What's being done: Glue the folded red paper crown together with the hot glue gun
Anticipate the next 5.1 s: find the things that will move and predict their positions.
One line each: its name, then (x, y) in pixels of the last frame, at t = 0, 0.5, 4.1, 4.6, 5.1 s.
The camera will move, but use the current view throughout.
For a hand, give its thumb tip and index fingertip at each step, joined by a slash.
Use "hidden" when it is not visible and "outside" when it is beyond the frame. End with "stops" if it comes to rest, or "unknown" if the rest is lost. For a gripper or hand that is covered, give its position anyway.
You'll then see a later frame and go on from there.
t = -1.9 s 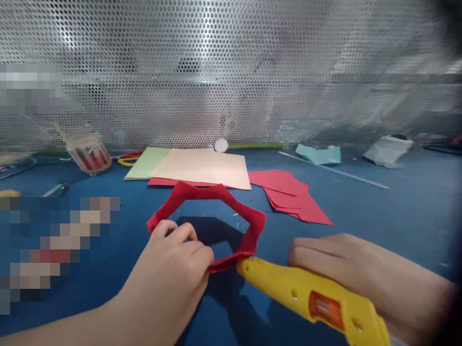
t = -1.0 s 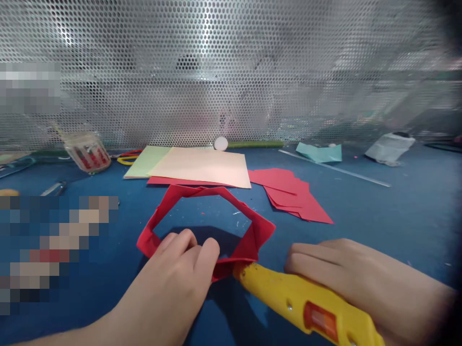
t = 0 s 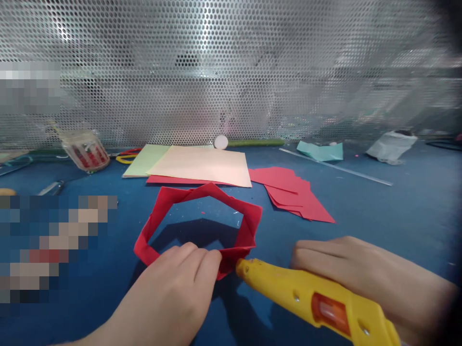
red paper crown: (199, 231) (214, 235) (212, 220) (217, 221) (218, 218)
yellow hot glue gun: (318, 301) (315, 304) hidden hidden (320, 278)
left hand: (193, 271)/(218, 262) (216, 272)/(229, 271) (214, 255)/(222, 266) (213, 255)/(219, 270) (215, 250)/(220, 266)

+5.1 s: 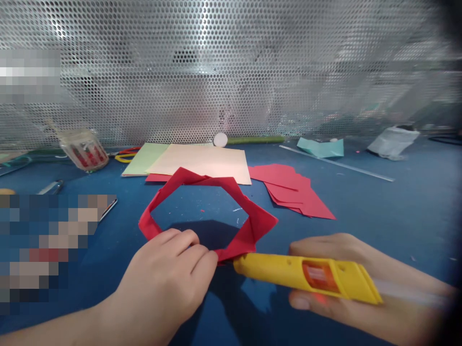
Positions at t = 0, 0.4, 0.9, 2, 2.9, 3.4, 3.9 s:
red paper crown: (207, 215) (208, 216) (188, 214) (134, 286) (114, 275) (129, 273) (166, 293)
yellow hot glue gun: (309, 276) (302, 266) (306, 263) (346, 202) (338, 198) stops
left hand: (202, 249)/(209, 264) (203, 258)/(211, 263) (184, 251)/(192, 261) outside outside outside outside
right hand: (296, 298)/(301, 294) (290, 292)/(278, 271) (289, 289)/(302, 281) (369, 182)/(370, 177) unknown

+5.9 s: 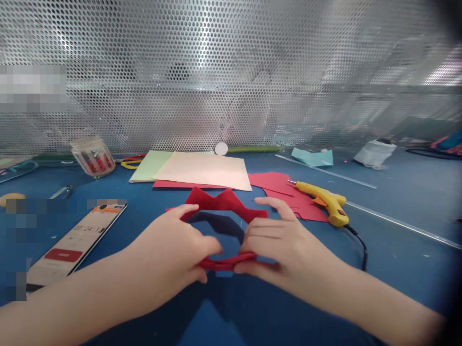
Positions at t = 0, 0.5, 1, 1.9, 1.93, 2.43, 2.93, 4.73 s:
red paper crown: (217, 229) (218, 230) (210, 242) (221, 225) (222, 226) (232, 233) (237, 244) (238, 241)
left hand: (195, 268)/(207, 261) (224, 268)/(235, 228) unknown
right hand: (236, 259)/(244, 263) (233, 257)/(245, 259) (235, 265)/(246, 272) (236, 277)/(232, 253) (235, 275)/(234, 256) (242, 280)/(241, 267) (260, 254)/(272, 269) (263, 253)/(271, 263)

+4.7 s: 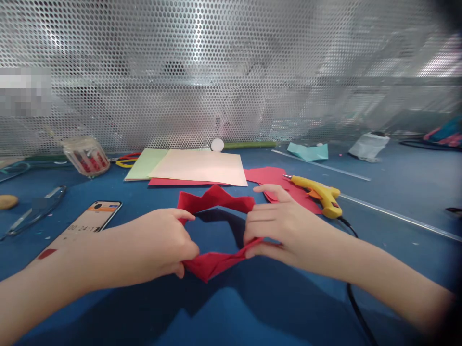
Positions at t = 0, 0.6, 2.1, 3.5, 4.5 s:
red paper crown: (219, 233) (204, 221) (178, 214) (176, 211) (183, 213)
yellow hot glue gun: (321, 192) (321, 192) hidden (245, 220) (242, 245)
left hand: (178, 271)/(181, 272) (181, 246)/(190, 261) (172, 254)/(181, 261) (170, 249)/(184, 253) (185, 247)/(188, 256)
right hand: (242, 244)/(251, 253) (225, 249)/(232, 248) unknown

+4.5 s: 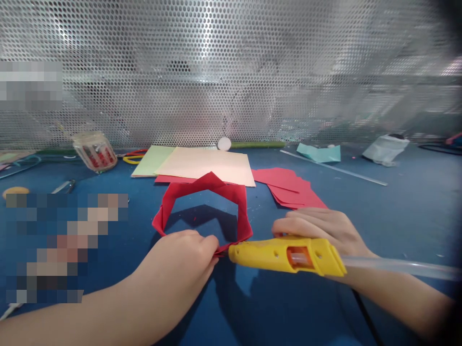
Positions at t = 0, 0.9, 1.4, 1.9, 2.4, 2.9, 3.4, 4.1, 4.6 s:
yellow hot glue gun: (289, 257) (293, 262) (296, 253) (293, 247) (293, 246) (290, 245) (290, 244) (290, 246) (294, 251)
left hand: (209, 252)/(211, 262) (211, 252)/(211, 260) (211, 252)/(210, 262) (213, 253)/(213, 262) (212, 253)/(217, 259) (209, 253)/(219, 259) (216, 250)/(216, 263) (228, 245)/(222, 256) (227, 244)/(220, 258)
right hand: (281, 237)/(277, 236) (283, 237)/(276, 236) (285, 236)/(282, 233) (284, 238)/(279, 229) (289, 237)/(282, 229) (284, 234)/(279, 230) (285, 236)/(278, 231) (284, 230)/(277, 230) (290, 227)/(279, 229)

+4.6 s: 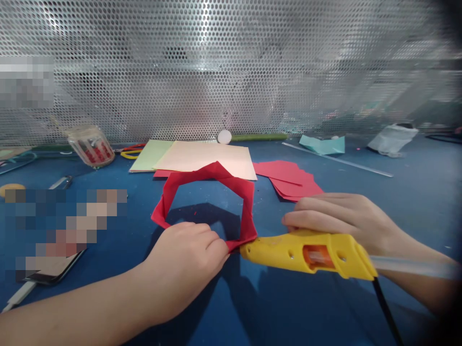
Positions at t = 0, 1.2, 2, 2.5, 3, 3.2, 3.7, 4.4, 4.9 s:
red paper crown: (205, 207) (207, 207) (203, 211) (204, 212) (202, 214) (201, 214) (221, 205) (191, 212) (193, 219)
yellow hot glue gun: (309, 255) (314, 256) (317, 251) (322, 255) (319, 253) (318, 252) (317, 254) (320, 264) (315, 269)
left hand: (225, 245)/(218, 260) (225, 246)/(222, 259) (214, 250)/(221, 263) (216, 248)/(214, 265) (195, 257)/(231, 221) (198, 257)/(223, 231) (204, 237)/(208, 255) (222, 258)/(228, 245) (219, 260)/(233, 247)
right hand: (303, 224)/(288, 228) (306, 232)/(295, 229) (310, 226)/(297, 227) (313, 244)/(296, 226) (309, 228)/(295, 226) (309, 227)/(296, 225) (311, 225)/(299, 228) (310, 232)/(294, 230) (308, 232)/(291, 231)

